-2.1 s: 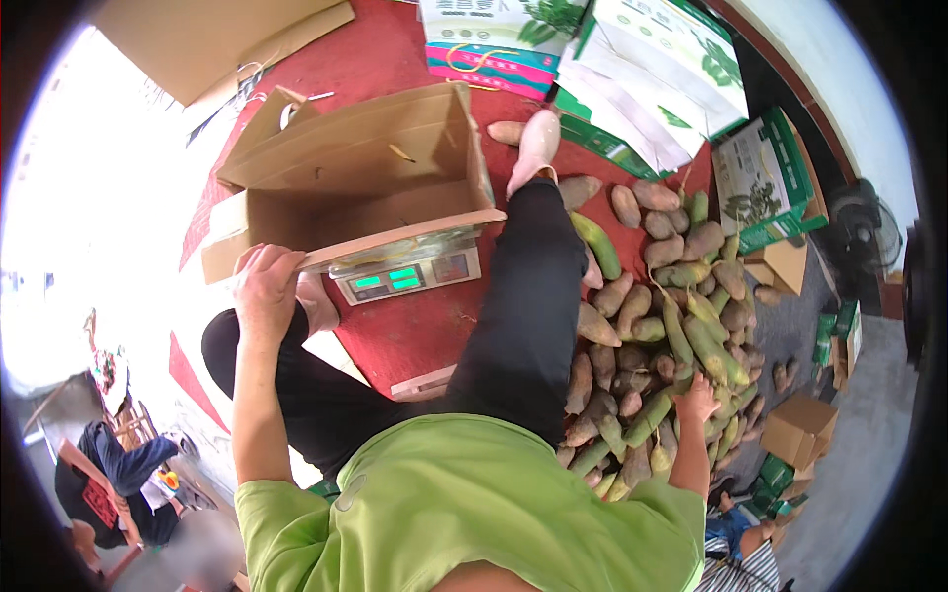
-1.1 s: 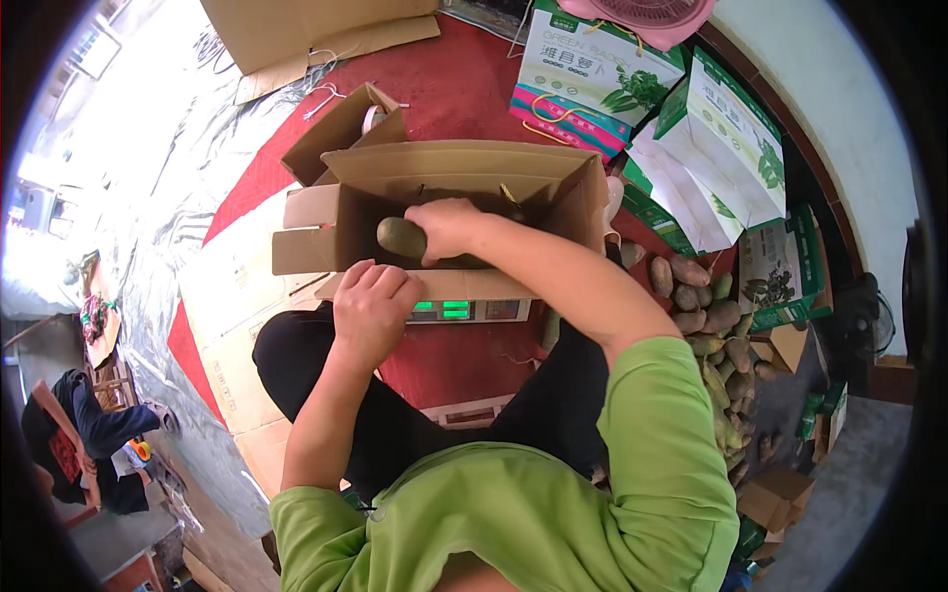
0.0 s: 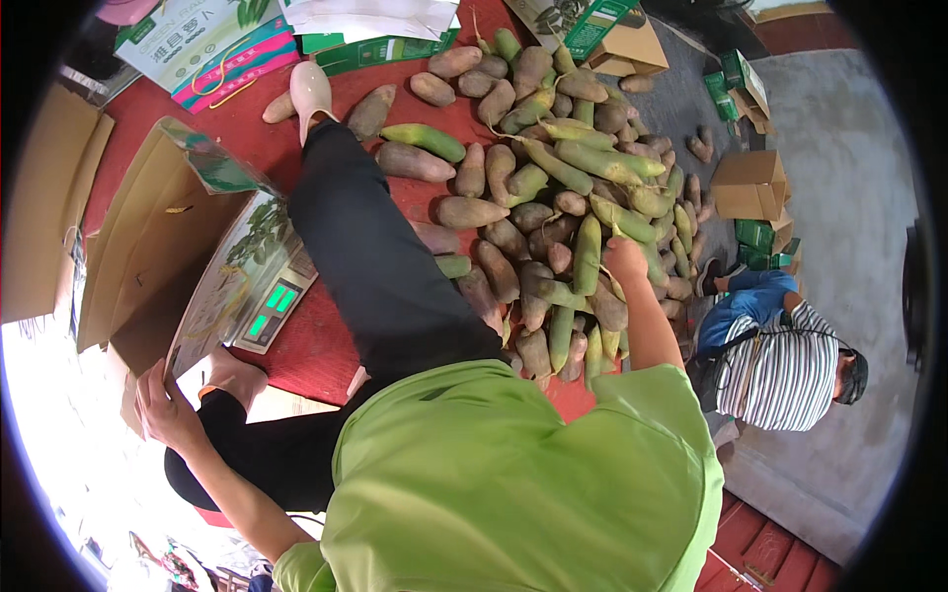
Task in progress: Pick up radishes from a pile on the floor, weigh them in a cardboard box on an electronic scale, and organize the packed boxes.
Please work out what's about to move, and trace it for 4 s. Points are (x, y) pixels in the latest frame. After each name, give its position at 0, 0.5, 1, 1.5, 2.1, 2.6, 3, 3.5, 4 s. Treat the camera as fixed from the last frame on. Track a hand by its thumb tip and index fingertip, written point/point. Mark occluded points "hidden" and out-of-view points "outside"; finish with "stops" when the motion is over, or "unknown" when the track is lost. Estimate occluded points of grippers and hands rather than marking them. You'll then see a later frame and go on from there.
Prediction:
green radish: (625, 222) (632, 244) (559, 116) (237, 197) (224, 254) stops
green radish: hidden hidden hidden hidden (602, 215) (608, 211) (617, 214) (486, 69) (99, 314)
right hand: (605, 254)/(610, 246) (628, 264)/(629, 267) (633, 93)/(611, 106) (125, 216)/(142, 223) (341, 141)/(335, 124) (624, 230)/(633, 215) (648, 230)/(645, 229) (637, 25)/(602, 28) (82, 241)/(100, 248)

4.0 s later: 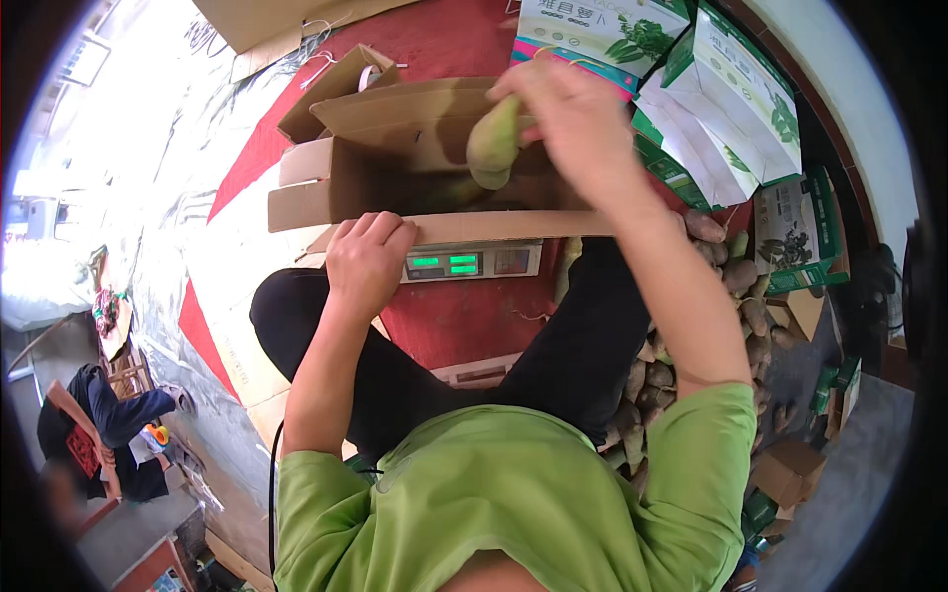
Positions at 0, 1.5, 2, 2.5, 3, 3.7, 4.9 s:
open cardboard box with green printed sides: (437, 163) (466, 170) stops
green radish: (493, 144) (389, 164) (389, 164) (389, 164) (389, 164) (389, 164) hidden
long green radish: (613, 367) (613, 367) (607, 359) (644, 350) (636, 157) (461, 186) hidden
left hand: (404, 241)/(408, 230) (389, 244)/(376, 199) (371, 243)/(363, 202) (381, 260)/(379, 215) (380, 269)/(377, 227) (262, 431)/(264, 427) (279, 430)/(291, 431)
right hand: (520, 77)/(505, 98) (679, 348)/(680, 347) (585, 372)/(594, 352) (649, 363)/(648, 358) (686, 215)/(677, 181) (524, 169)/(530, 166) (440, 308)/(427, 300)

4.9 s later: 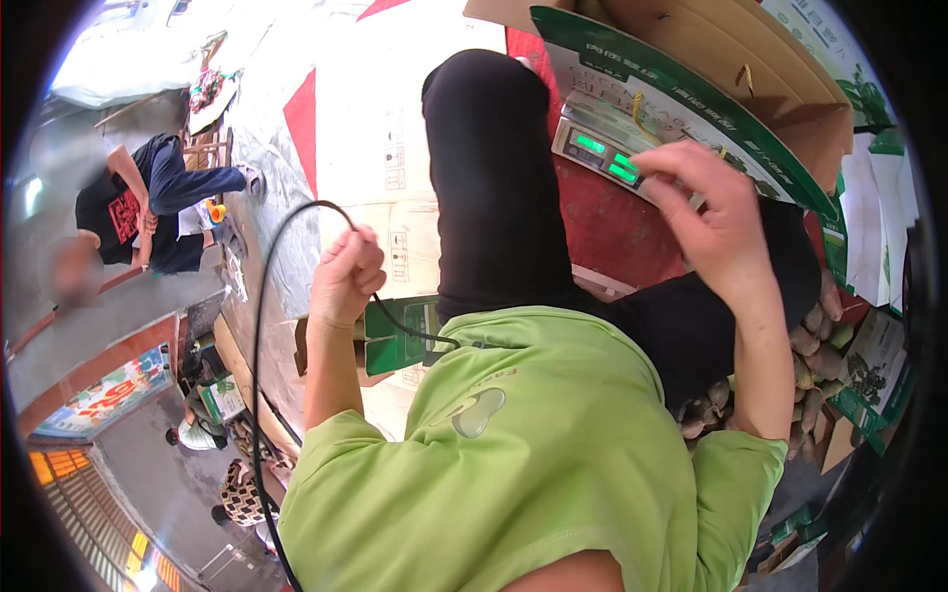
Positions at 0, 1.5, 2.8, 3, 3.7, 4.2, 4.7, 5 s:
left hand: (358, 235)/(372, 241) (452, 373)/(457, 357) (444, 375)/(436, 363) (442, 381)/(434, 367) (465, 398)/(462, 392) (458, 391)/(462, 387) (451, 388)/(455, 382) (448, 384)/(447, 375)
right hand: (654, 181)/(643, 164) (469, 347)/(462, 346) (446, 345)/(441, 340) (447, 348)/(441, 342) (473, 351)/(472, 339) (475, 353)/(474, 342) (471, 352)/(465, 343) (465, 350)/(458, 341)

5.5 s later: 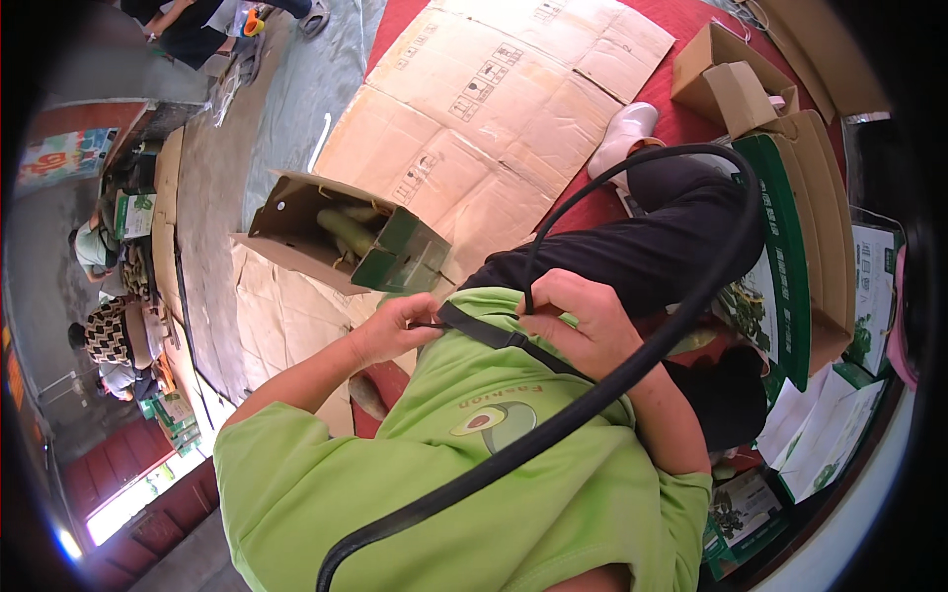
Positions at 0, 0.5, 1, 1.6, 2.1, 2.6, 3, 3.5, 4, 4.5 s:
green radish: hidden hidden hidden hidden hidden hidden hidden (618, 530) (579, 487) (570, 486)
left hand: (437, 336)/(440, 323) (432, 332)/(451, 318) (429, 321)/(437, 301) (483, 320)/(480, 319) (859, 319)/(858, 317) (454, 225)/(441, 222) (493, 185)/(483, 183) (519, 142)/(511, 145) (721, 53)/(729, 38) (764, 95)/(760, 66)
right hand: (530, 320)/(533, 307) (523, 287)/(522, 279) (472, 277)/(474, 266) (511, 273)/(510, 267) (452, 233)/(453, 230) (626, 301)/(626, 282) (709, 346)/(714, 329) (702, 457)/(706, 454) (570, 479)/(572, 490) (571, 490)/(566, 489)

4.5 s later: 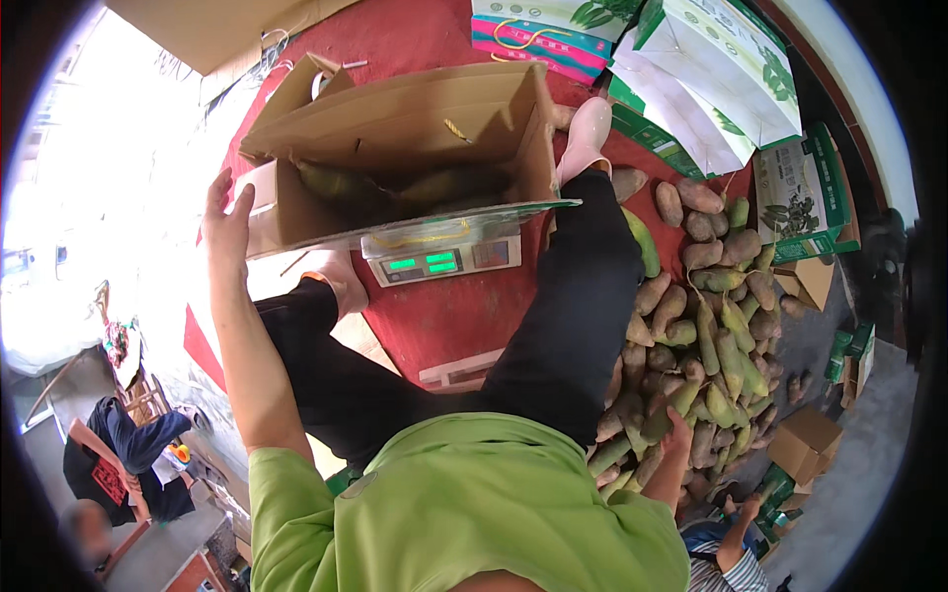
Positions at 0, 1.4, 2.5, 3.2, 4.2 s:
green radish: (670, 410) hidden hidden (436, 216) (436, 216)
long curved green radish: hidden hidden (657, 420) (693, 114) (440, 164)
left hand: (251, 183)/(234, 168) (249, 182)/(245, 161) outside (341, 250)/(333, 225) (341, 242)/(328, 220)
right hand: (673, 411)/(675, 410) (665, 185)/(674, 149) (660, 417)/(677, 399) (801, 199)/(814, 153) (685, 319)/(690, 310)

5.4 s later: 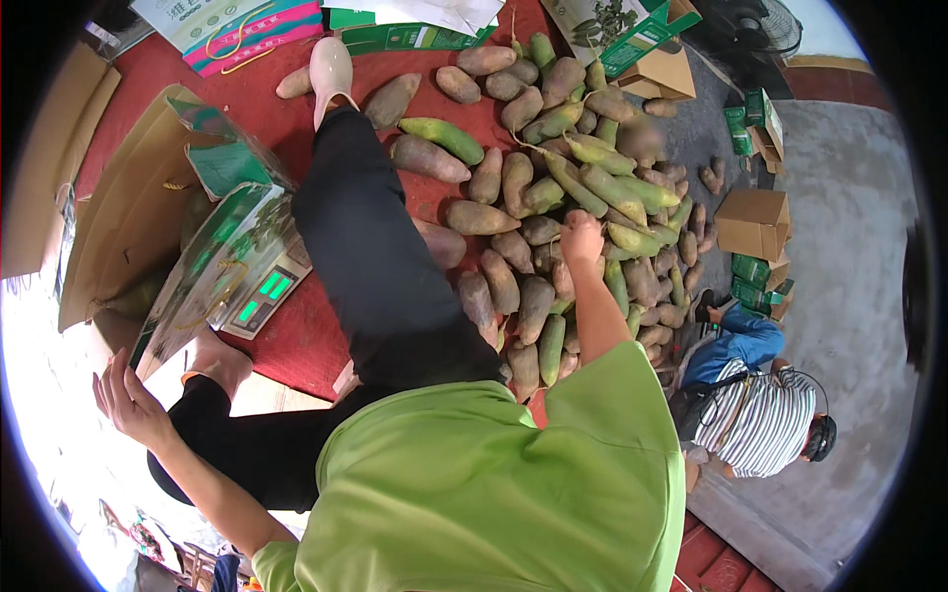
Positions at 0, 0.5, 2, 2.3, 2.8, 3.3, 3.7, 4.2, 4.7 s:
open cardboard box with green printed sides: (175, 237) (175, 237) (175, 237) (175, 237) (168, 252) (82, 368) (162, 515) (330, 540) (300, 509)
long green radish: (613, 192) (637, 192) (155, 292) (155, 292) (155, 292) (155, 292) (155, 292) hidden hidden
left hand: (122, 367)/(120, 353) (131, 371)/(124, 355) (124, 379)/(117, 372) (135, 374)/(118, 366) (153, 348)/(152, 349) (111, 487)/(109, 490) (212, 570)/(209, 570) (347, 571)/(348, 573) (282, 573)/(276, 570)
right hand: (566, 229)/(574, 218) (604, 192)/(599, 168) (111, 190)/(97, 137) (189, 99)/(183, 65) (144, 156)/(146, 139) unknown

